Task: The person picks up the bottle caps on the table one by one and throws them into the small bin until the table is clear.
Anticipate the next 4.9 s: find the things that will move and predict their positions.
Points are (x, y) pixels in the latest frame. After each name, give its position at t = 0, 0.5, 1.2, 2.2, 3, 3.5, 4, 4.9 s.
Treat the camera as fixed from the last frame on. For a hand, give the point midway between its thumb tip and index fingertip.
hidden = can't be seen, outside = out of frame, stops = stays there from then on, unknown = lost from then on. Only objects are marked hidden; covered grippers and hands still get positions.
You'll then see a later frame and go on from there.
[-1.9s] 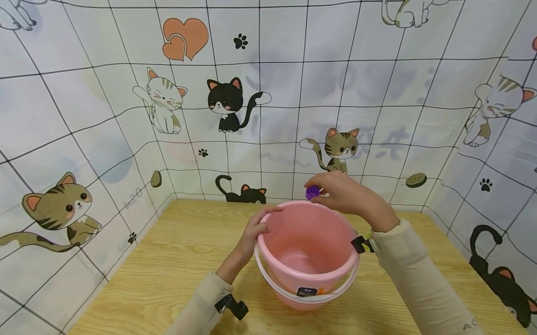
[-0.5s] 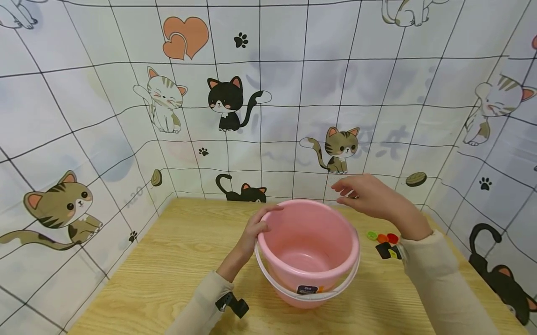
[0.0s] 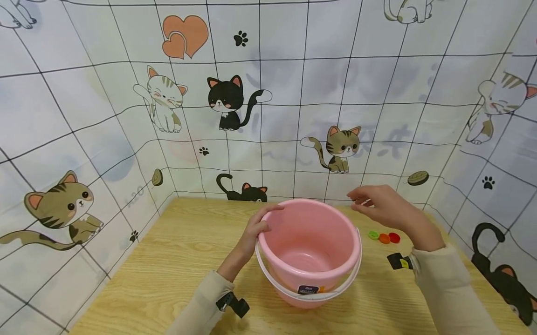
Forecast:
green bottle cap: (373, 235) (373, 235) (373, 235) (373, 235) (372, 237) (371, 239) (370, 242) (367, 244)
right hand: (354, 204) (362, 215) (364, 225) (369, 236) (370, 241) (369, 241) (368, 244) (366, 247)

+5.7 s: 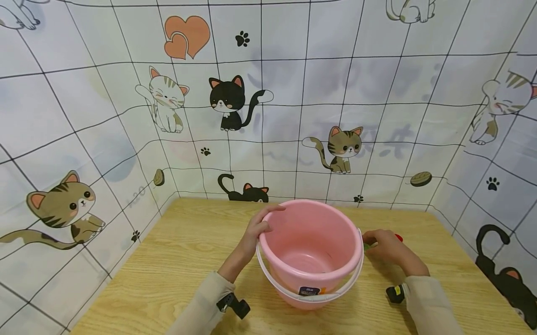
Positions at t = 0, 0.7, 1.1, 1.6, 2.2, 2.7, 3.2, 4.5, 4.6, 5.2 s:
green bottle cap: (368, 245) (368, 244) (368, 243) (367, 241) (366, 238) (366, 234) (366, 230) (368, 223) stops
right hand: (366, 249) (365, 248) (365, 247) (366, 244) (366, 240) (366, 235) (367, 231) (368, 222) stops

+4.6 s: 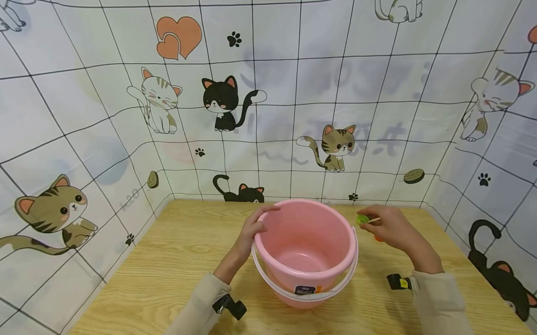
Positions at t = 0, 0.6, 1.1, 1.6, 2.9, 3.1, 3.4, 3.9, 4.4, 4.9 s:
green bottle cap: (362, 220) (363, 217) (362, 215) (358, 210) (335, 193) (330, 191) (325, 190) (319, 190) (315, 192) (310, 191)
right hand: (363, 220) (363, 218) (361, 216) (357, 212) (335, 196) (331, 195) (326, 194) (320, 195) (315, 195) (311, 195)

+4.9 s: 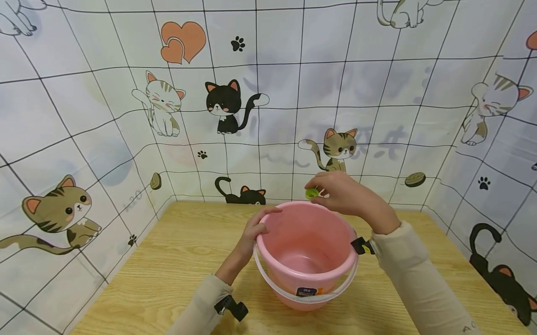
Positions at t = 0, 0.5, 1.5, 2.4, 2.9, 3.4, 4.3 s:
green bottle cap: (311, 194) (311, 193) (309, 194) (308, 195) (300, 247) hidden hidden

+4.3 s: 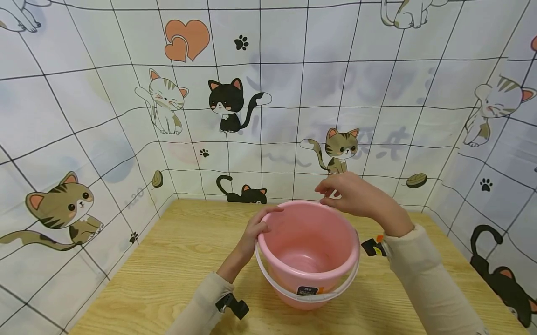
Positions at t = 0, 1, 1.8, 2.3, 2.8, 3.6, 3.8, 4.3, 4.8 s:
right hand: (322, 199) (354, 215) (371, 233) (376, 237) (375, 240) (373, 243) stops

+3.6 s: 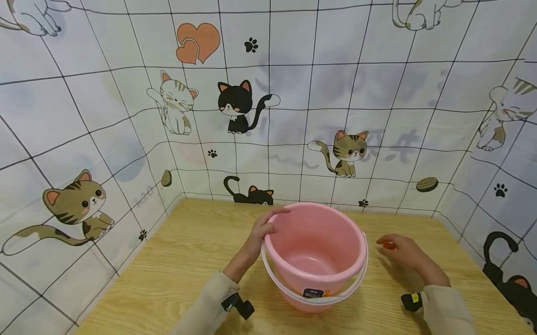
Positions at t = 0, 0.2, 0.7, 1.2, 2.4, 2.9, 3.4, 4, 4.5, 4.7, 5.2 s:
orange bottle cap: (388, 246) (388, 246) (386, 248) (385, 249) (382, 253) (381, 254) (381, 253) (382, 248) (381, 244) (381, 241) (381, 237)

